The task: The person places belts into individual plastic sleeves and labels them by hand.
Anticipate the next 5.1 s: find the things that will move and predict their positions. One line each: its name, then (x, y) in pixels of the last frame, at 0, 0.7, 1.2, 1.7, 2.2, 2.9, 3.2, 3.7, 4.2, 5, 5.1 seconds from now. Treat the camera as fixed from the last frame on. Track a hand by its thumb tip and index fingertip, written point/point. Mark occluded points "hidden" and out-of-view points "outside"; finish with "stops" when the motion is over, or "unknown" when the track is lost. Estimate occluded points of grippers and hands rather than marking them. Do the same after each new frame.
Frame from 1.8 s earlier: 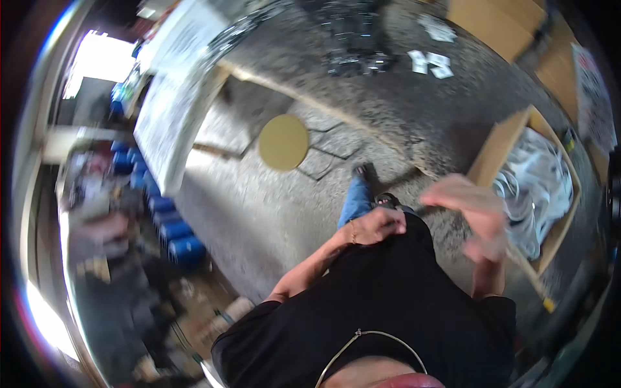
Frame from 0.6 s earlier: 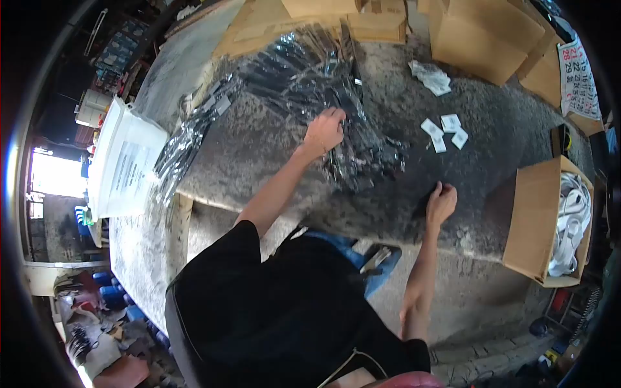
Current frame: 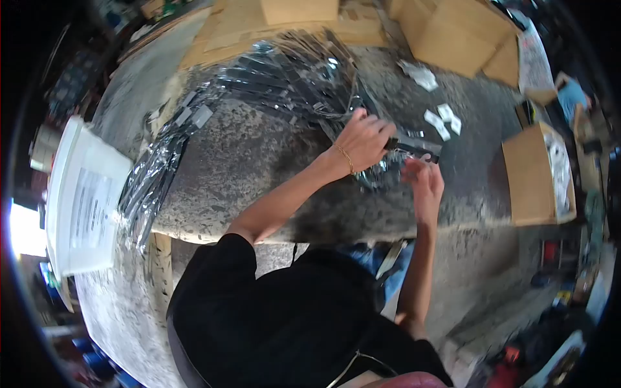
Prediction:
black belt in clear plastic sleeve: (374, 141) (395, 227) (406, 223) (406, 218) (355, 227) (342, 219) (348, 215) (353, 220) (356, 224) stops
gray hang tag with white barcode side: (433, 119) (433, 119) (433, 119) (433, 119) (433, 119) (433, 119) (445, 160) (412, 226) (419, 221) (431, 213) (428, 214)
left hand: (381, 145)/(386, 132) (424, 196)/(429, 216) (419, 213)/(422, 217) (394, 227)/(403, 208) (402, 234)/(407, 225) (388, 214)/(390, 213) (403, 188)/(406, 181) (410, 197)/(415, 188) (409, 211)/(417, 208) (413, 220)/(416, 217) (415, 221)/(416, 218)
right hand: (417, 167)/(417, 154) (480, 191)/(474, 183) (480, 174)/(477, 168) (480, 182)/(478, 182) (456, 201)/(456, 195) (443, 151)/(446, 149) (465, 168)/(461, 161) (423, 224)/(431, 200) (422, 221)/(421, 212) (460, 229)/(462, 225) (447, 228)/(450, 223)

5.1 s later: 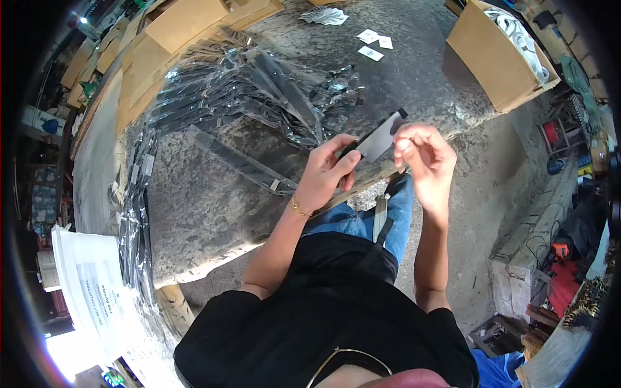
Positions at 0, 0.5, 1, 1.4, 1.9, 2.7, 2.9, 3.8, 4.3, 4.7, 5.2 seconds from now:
black belt in clear plastic sleeve: (291, 188) (294, 188) (295, 188) (294, 188) (297, 189) (301, 189) (301, 188) (300, 190) (306, 192) stops
gray hang tag with white barcode side: (378, 139) (373, 134) (378, 135) (381, 138) (382, 139) (383, 138) (383, 137) (377, 164) (399, 166) (410, 179) (386, 160)
left hand: (357, 153)/(361, 149) (357, 154)/(357, 150) (360, 160)/(361, 153) (367, 166)/(368, 158) (364, 159)/(365, 159) (364, 161)/(367, 161) (364, 160)/(368, 162) (371, 175)/(374, 170) (380, 186)/(382, 175) (371, 206)/(371, 162) (371, 198)/(373, 194)
right hand: (400, 142)/(400, 134) (373, 157)/(371, 148) (374, 160)/(377, 147) (374, 163)/(378, 151) (383, 167)/(385, 155) (382, 166)/(379, 155) (383, 168)/(380, 152) (394, 174)/(387, 155) (395, 186)/(389, 172) (416, 167)/(417, 153) (402, 159)/(405, 151)

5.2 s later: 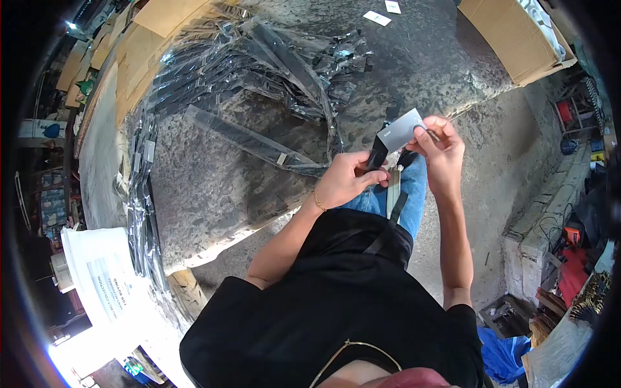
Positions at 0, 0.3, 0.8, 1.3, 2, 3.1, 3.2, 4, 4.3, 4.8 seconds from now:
black belt in clear plastic sleeve: (314, 169) (314, 170) (313, 168) (317, 169) (317, 170) (323, 159) (322, 160) (314, 172) (325, 172) (328, 160)
gray hang tag with white barcode side: (401, 131) (399, 135) (396, 131) (408, 137) (404, 147) (416, 155) (415, 155) (411, 167) (416, 169) (415, 178)
left hand: (385, 173)/(387, 169) (378, 165)/(386, 168) (379, 184)/(386, 171) (383, 187)/(392, 176) (384, 175)/(393, 162) (412, 155)/(399, 139) (408, 158)/(396, 141) (355, 169)/(342, 158) (388, 181)/(387, 168) (407, 182)/(404, 173)
right hand: (419, 130)/(422, 121) (417, 133)/(421, 124) (418, 132)/(422, 129) (426, 136)/(434, 132) (420, 143)/(426, 138) (432, 161)/(426, 147) (429, 160)/(424, 148) (433, 169)/(434, 163) (439, 172)/(439, 165) (437, 179)/(435, 169)

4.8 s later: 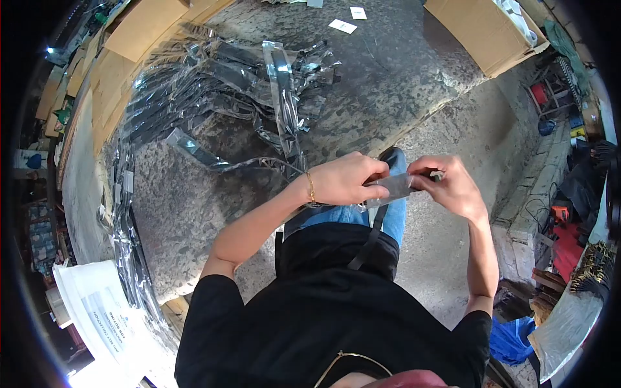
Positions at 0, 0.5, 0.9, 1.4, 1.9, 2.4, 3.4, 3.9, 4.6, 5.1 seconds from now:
black belt in clear plastic sleeve: (303, 179) (297, 172) (296, 176) (292, 174) (315, 158) (426, 129) (483, 79) (567, 89) (609, 194) hidden
gray hang tag with white barcode side: (392, 188) (398, 167) (393, 170) (393, 163) (434, 112) (461, 50) outside hidden hidden hidden
left hand: (384, 193)/(381, 184) (388, 180)/(385, 176) (388, 178)/(383, 167) (389, 178)/(381, 170) (459, 139)/(453, 133) (502, 86)/(498, 74) unknown
right hand: (415, 185)/(411, 176) (429, 175)/(432, 160) (421, 175)/(423, 161) (430, 159)/(434, 160) (494, 114)/(510, 97) unknown

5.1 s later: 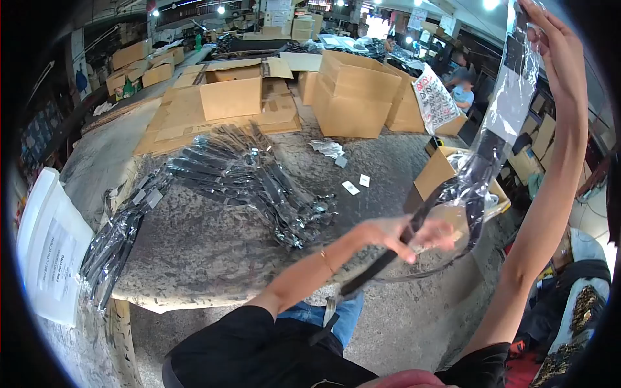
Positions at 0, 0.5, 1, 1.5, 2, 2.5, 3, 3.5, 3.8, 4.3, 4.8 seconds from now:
black belt in clear plastic sleeve: (451, 192) (304, 177) (122, 204) (127, 210) stops
gray hang tag with white barcode side: (508, 105) (369, 62) (155, 173) (144, 181) (144, 181) (144, 181) hidden hidden hidden hidden hidden
black belt in clear plastic sleeve: hidden hidden hidden hidden hidden (278, 193) (311, 229) (302, 257) (295, 262) (270, 272) (283, 268)
left hand: (410, 267)/(444, 236) (255, 267)/(264, 257) (89, 246)/(81, 240) (167, 235)/(156, 228) (168, 236)/(159, 231) (275, 199)/(283, 192) (323, 215)/(321, 218) (313, 252)/(318, 242) (301, 260)/(302, 256) (331, 242)/(333, 233) (317, 262)/(320, 265)
right hand: (525, 7)/(519, 7) (413, 25)/(411, 26) (178, 144)/(181, 147) (276, 235)/(276, 235) (300, 198)/(303, 194) (318, 250)/(319, 245) (346, 202)/(343, 196) (337, 202)/(334, 200) (334, 210)/(332, 208) (334, 225)/(333, 222) (361, 219)/(364, 220)

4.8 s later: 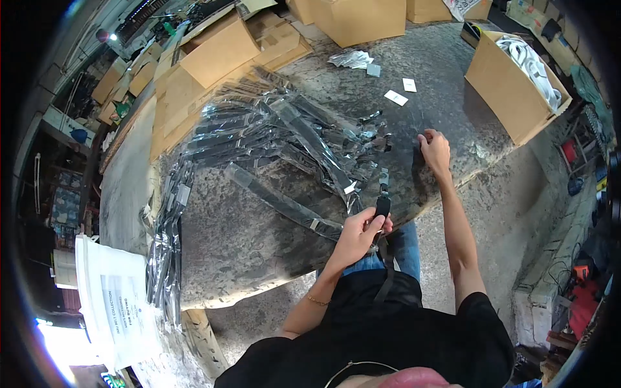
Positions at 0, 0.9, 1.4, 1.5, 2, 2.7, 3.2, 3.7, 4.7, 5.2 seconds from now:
black belt in clear plastic sleeve: (342, 234) (355, 226) (322, 224) (324, 224) (327, 228) (329, 228) (336, 230) (338, 235) (338, 236) (346, 238)
gray hang tag with white barcode side: (396, 97) (424, 121) (389, 195) (401, 228) (385, 248) (387, 266) (403, 219) (400, 227) (384, 233) (395, 241)
left hand: (383, 217)/(387, 217) (352, 181)/(358, 176) (366, 185)/(368, 172) (366, 191)/(371, 180) (370, 201)/(381, 196) (380, 224)/(392, 218) (383, 211)/(389, 207) (384, 213)/(390, 218) (381, 219)/(389, 217) (395, 224)/(400, 223)
right hand: (422, 136)/(425, 135) (414, 121)/(415, 120) (381, 183)/(378, 167) (383, 187)/(380, 172) (391, 215)/(386, 194) (402, 229)/(400, 225) (457, 187)/(449, 186) (410, 211)/(409, 206) (399, 224)/(400, 219) (407, 224)/(408, 220)

